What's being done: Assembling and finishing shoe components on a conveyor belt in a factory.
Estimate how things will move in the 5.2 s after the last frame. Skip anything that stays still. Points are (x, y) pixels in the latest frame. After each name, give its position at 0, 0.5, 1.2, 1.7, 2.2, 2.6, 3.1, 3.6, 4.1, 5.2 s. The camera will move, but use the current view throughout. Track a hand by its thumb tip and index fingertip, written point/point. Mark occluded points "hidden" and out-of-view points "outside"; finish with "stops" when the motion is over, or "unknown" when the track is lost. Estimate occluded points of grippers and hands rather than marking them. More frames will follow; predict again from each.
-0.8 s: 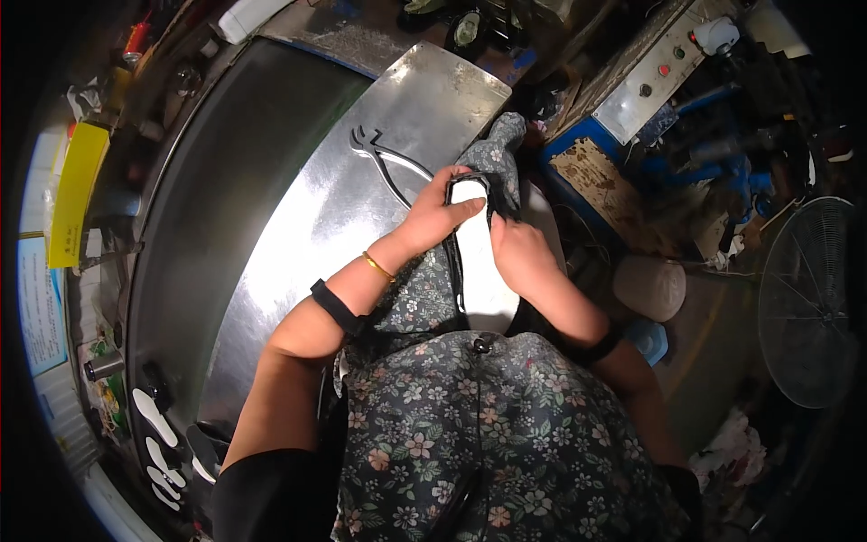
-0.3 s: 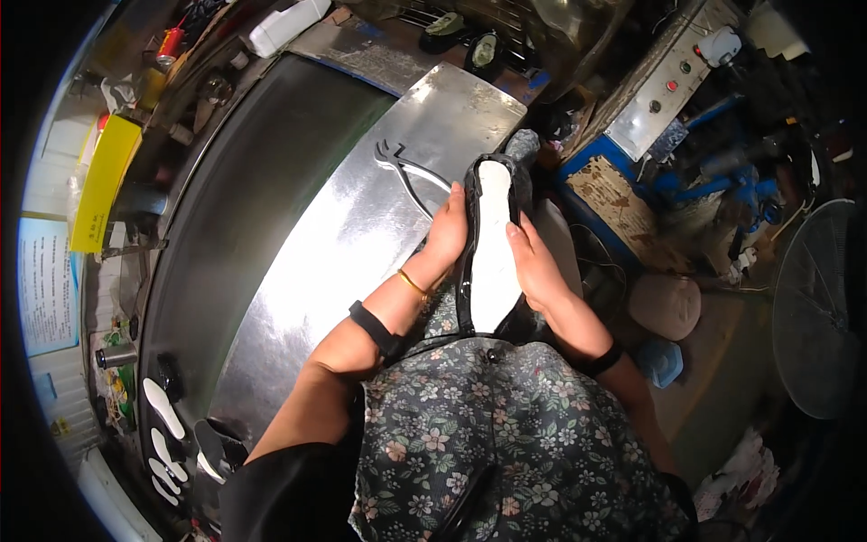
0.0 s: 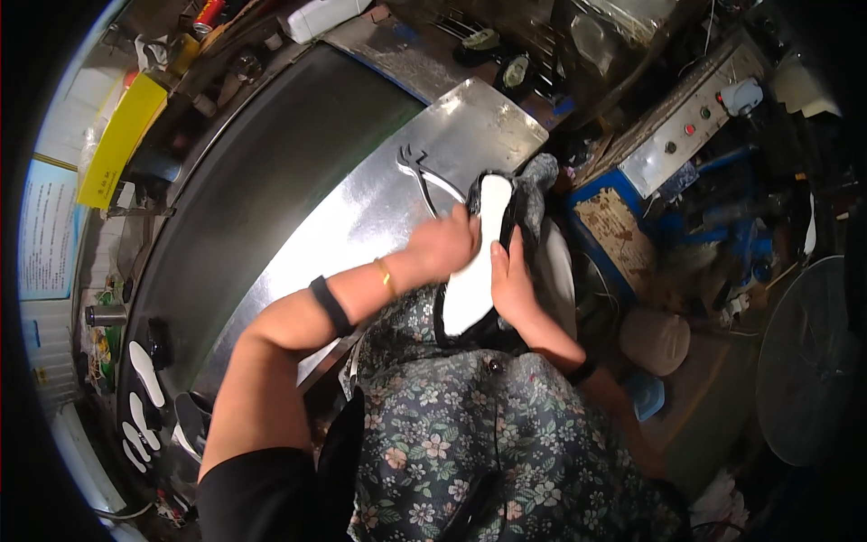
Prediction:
black shoe on a last with white insole: (477, 257) (497, 292) (518, 304) (327, 245) (326, 265) (326, 265) (337, 249) (348, 256) (713, 207) (798, 231)
black shoe on a last with white insole: (810, 224) (810, 224) (810, 224) (810, 224) (772, 221) (406, 246) (465, 204) (428, 17) stops
left hand: (476, 223)/(456, 222) (418, 184)/(447, 174) (450, 304)/(485, 264) (335, 217)/(313, 212) (445, 257)/(426, 213) (379, 191)/(406, 202) (314, 257)/(292, 243) (334, 244)/(313, 241) (491, 291)/(502, 255) (492, 324)/(496, 298)
right hand: (493, 248)/(517, 227) (509, 263)/(494, 246) (565, 273)/(548, 291) (756, 201)/(757, 197) (742, 239)/(771, 229) (544, 242)/(508, 164) (541, 179)/(509, 185) (419, 166)/(415, 155) (702, 276)/(739, 231) (770, 232)/(791, 222)

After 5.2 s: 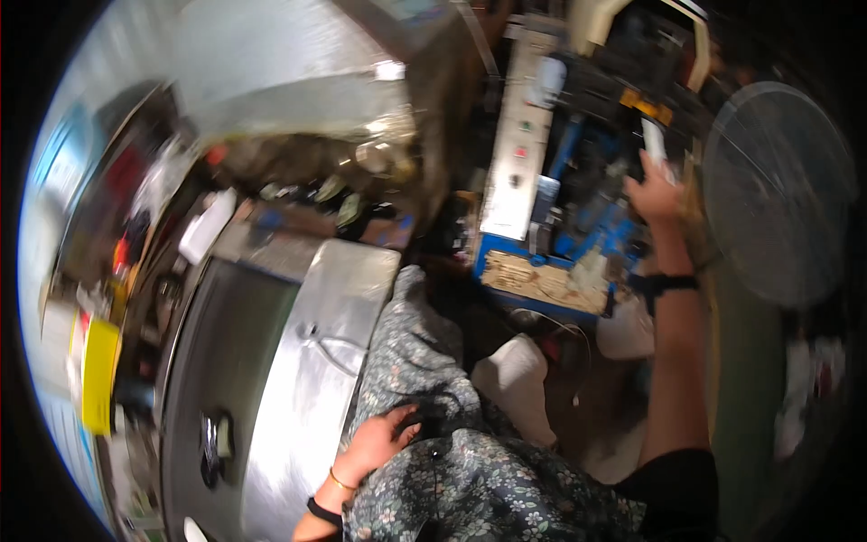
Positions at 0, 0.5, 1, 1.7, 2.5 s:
glossy black shoe on a green last: (214, 447) (214, 447) (222, 432) (231, 277) (259, 266)
left hand: (417, 429)/(412, 409) (292, 464)/(273, 452) (236, 470)/(214, 473) (252, 293)/(258, 284) (291, 292)/(287, 293)

